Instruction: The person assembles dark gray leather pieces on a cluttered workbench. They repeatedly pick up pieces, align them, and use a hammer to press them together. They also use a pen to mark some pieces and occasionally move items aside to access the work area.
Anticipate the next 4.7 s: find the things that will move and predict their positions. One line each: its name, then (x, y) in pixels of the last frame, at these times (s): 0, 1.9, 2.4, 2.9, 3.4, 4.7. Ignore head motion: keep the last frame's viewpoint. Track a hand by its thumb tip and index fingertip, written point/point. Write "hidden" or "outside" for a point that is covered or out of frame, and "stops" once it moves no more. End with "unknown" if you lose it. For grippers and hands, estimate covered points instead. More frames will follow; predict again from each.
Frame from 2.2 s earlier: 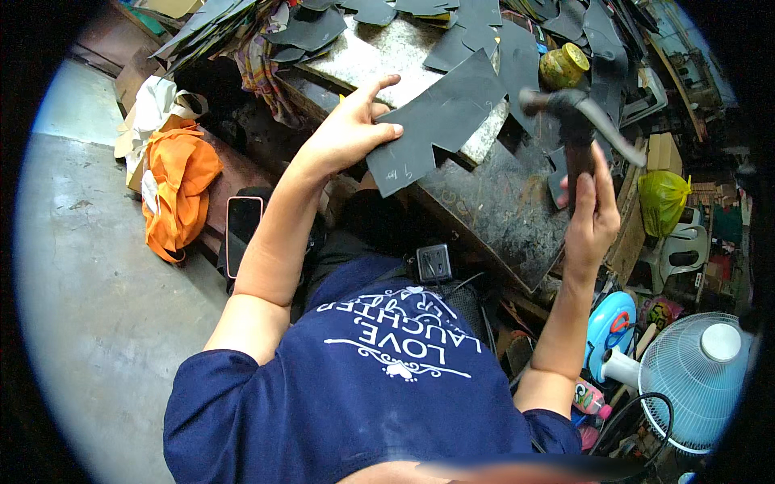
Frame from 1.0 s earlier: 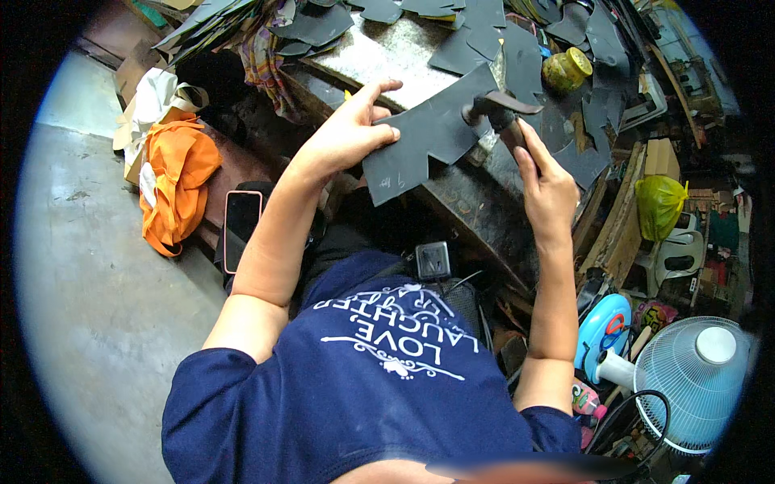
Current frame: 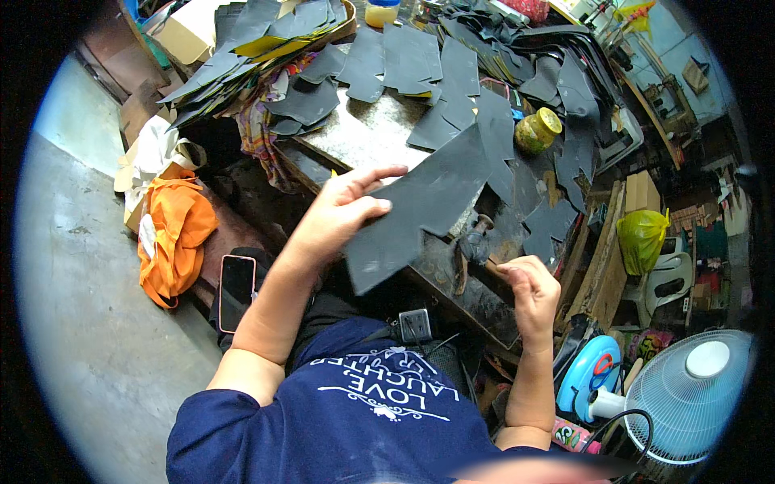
notched dark gray leather panel: (421, 203) (503, 122) (505, 123) (519, 96) (494, 116) (494, 116)
left hand: (394, 210)/(410, 172) (425, 155)/(427, 145) (416, 138)/(420, 124) (417, 142)/(422, 125) (427, 162)/(435, 133) (445, 170)/(432, 159)
right hand: (505, 270)/(501, 264) (528, 166)/(537, 154) (528, 137)/(532, 115) (535, 143)/(535, 128) (557, 208)/(555, 194) (539, 157)/(537, 134)

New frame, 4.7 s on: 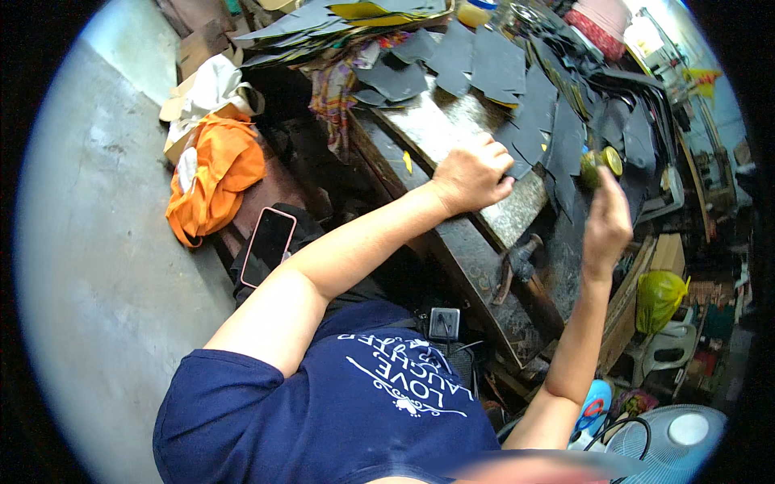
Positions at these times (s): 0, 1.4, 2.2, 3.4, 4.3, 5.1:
long gray leather piece with yellow backing: (453, 60) (464, 31) (484, 145) (518, 288) (521, 281) (518, 281)
short curved dark gray leather piece: hidden hidden (516, 78) (554, 187) (548, 191) (548, 191)
left hand: (510, 182)/(500, 168) (484, 71)/(471, 52) (491, 107)/(492, 79) (529, 210)/(536, 206) (524, 223)/(531, 204) (524, 223)/(532, 206)
right hand: (599, 196)/(602, 174) (552, 261)/(558, 247) (558, 251)/(565, 236) (557, 231)/(556, 224) (556, 227)/(568, 227) (554, 235)/(555, 230)

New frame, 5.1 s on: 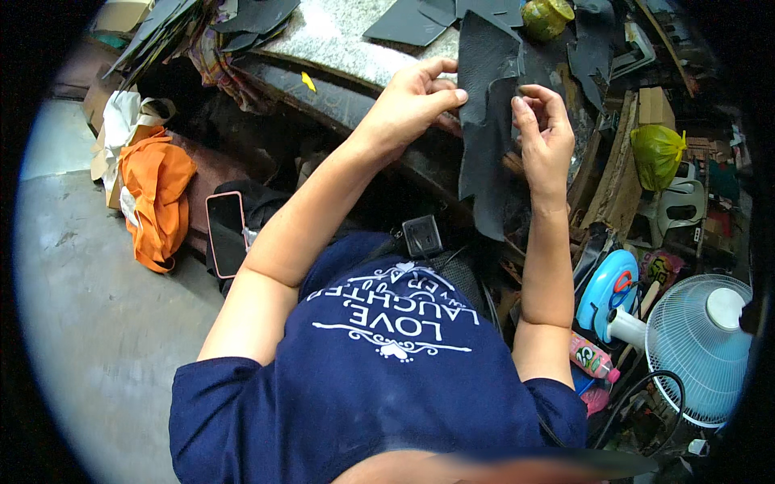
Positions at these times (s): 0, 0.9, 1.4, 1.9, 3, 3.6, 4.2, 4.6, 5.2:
long gray leather piece with yellow backing: (486, 163) (480, 189) (492, 176) (490, 184) (500, 196) (571, 178) (536, 95) (545, 132) (555, 141)
short curved dark gray leather piece: (488, 51) (472, 54) (478, 51) (491, 54) (489, 60) (491, 76) (434, 77) (436, 71) (546, 95)
left hand: (470, 93)/(474, 73) (470, 74)/(474, 68) (479, 83)/(479, 66) (480, 103)/(477, 72) (484, 102)/(494, 76) (444, 96)/(460, 96) (419, 98)/(405, 54) (428, 84)/(430, 31) (543, 90)/(547, 61)
right hand: (514, 99)/(514, 93) (497, 117)/(500, 120) (494, 109)/(500, 109) (492, 127)/(494, 113) (503, 135)/(498, 147) (602, 148)/(594, 152) (524, 113)/(535, 122) (556, 130)/(564, 123) (558, 118)/(579, 82)

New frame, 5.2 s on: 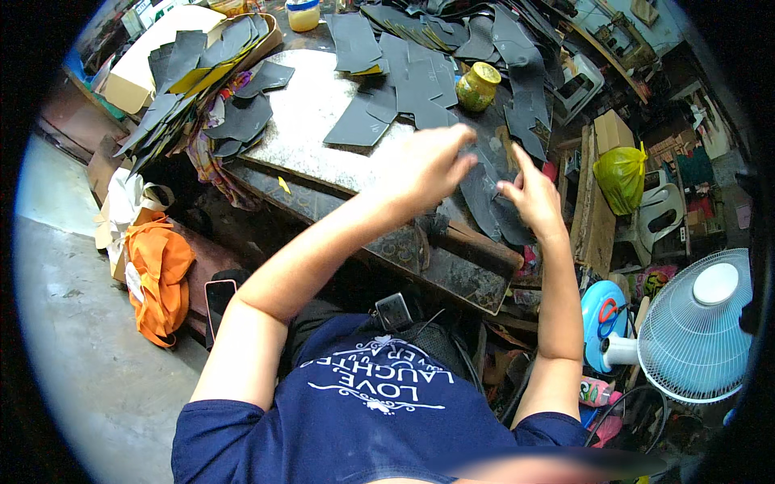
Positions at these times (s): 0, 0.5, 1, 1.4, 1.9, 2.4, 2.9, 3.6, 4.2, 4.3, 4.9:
short curved dark gray leather piece: (482, 163) (473, 174) (473, 174) (473, 174) (473, 174) (473, 174) (473, 174) (473, 174) (486, 177) (490, 179) (494, 174)
yellowish glue jar: (477, 88) (485, 96) (487, 110) (488, 122) (493, 129) (488, 127) (481, 119) stops
left hand: (474, 160)/(474, 133) (495, 99)/(501, 70) (509, 100)/(483, 97) (504, 127)/(502, 97) (516, 120)/(489, 98) (512, 99)/(487, 98) (497, 73)/(481, 88) (503, 76)/(482, 85) (470, 198)/(466, 166) (475, 196)/(474, 168) (482, 201)/(478, 171)
right hand: (503, 180)/(517, 140) (469, 103)/(489, 83) (463, 118)/(486, 98) (468, 127)/(490, 104) (468, 129)/(492, 109) (465, 127)/(490, 104) (485, 119)/(503, 88) (485, 120)/(497, 96) (511, 181)/(507, 171) (510, 200)/(505, 187) (505, 210)/(502, 192)

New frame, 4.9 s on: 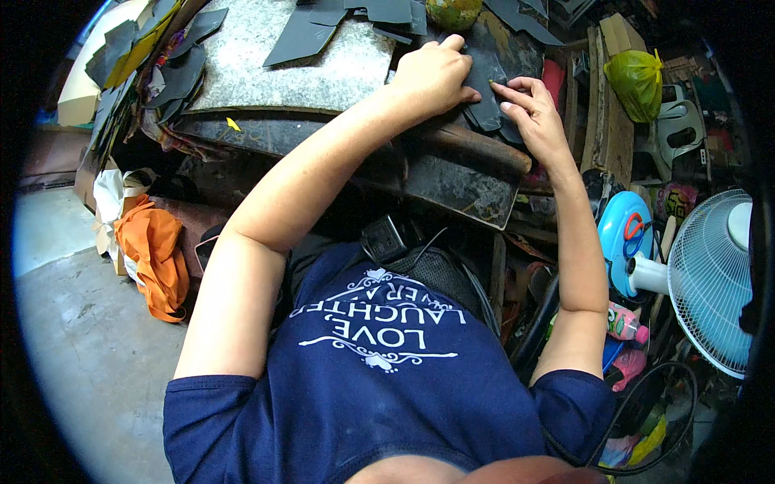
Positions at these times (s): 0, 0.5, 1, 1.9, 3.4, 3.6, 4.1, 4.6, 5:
long gray leather piece with yellow backing: (488, 97) (487, 95) (483, 90) (484, 91) (494, 92) (499, 102) (506, 103) (445, 81) outside
short curved dark gray leather piece: (483, 63) (484, 66) (481, 62) (482, 63) (482, 55) (482, 61) (492, 55) (425, 4) outside
left hand: (474, 96)/(464, 62) (473, 93)/(465, 61) (472, 87)/(458, 61) (473, 90)/(456, 63) (475, 93)/(462, 46) (481, 94)/(458, 39) (479, 70)/(471, 13) (418, 35)/outside outside
right hand: (504, 104)/(497, 85) (505, 127)/(500, 111) (487, 142)/(498, 121) (480, 145)/(485, 125) (503, 88)/(524, 65) (499, 77)/(537, 43) (512, 75)/(539, 39) (506, 56)/(527, 17) (491, 75)/(506, 39)

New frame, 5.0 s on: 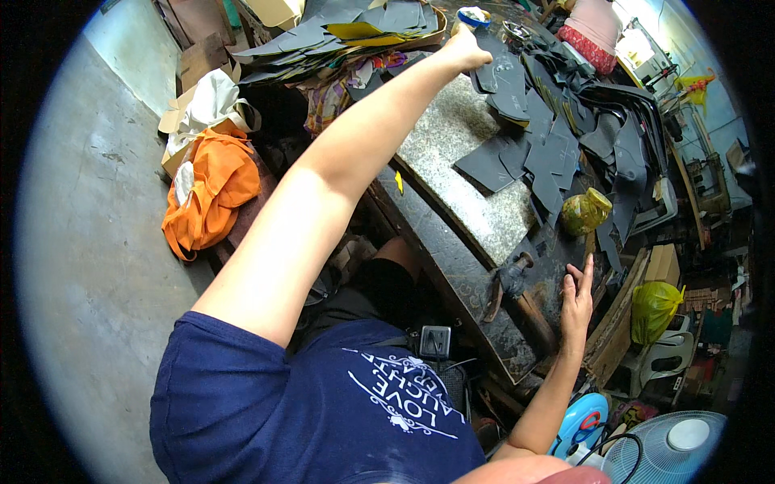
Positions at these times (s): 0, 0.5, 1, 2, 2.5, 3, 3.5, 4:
long gray leather piece with yellow backing: (499, 75) (473, 75) stops
small dark gray leather piece: (386, 96) (386, 96) (386, 96) (386, 96) (454, 174) (512, 228) (516, 235) (516, 235)
small dark gray leather piece: hidden hidden hidden (424, 160) (424, 162) (435, 142) stops
left hand: (495, 62)/(466, 35) (512, 233)/(518, 208) (452, 142)/(446, 123) (420, 153)/(411, 129) (415, 168)/(420, 136) (406, 151)/(411, 122) (403, 130)/(391, 116) (394, 128)/(388, 116)
right hand: (568, 274)/(591, 254) (608, 205)/(627, 190) (592, 195)/(607, 192) (565, 204)/(589, 178) (475, 196)/(507, 162) (547, 224)/(571, 191) (558, 260)/(582, 234) (547, 266)/(567, 236)

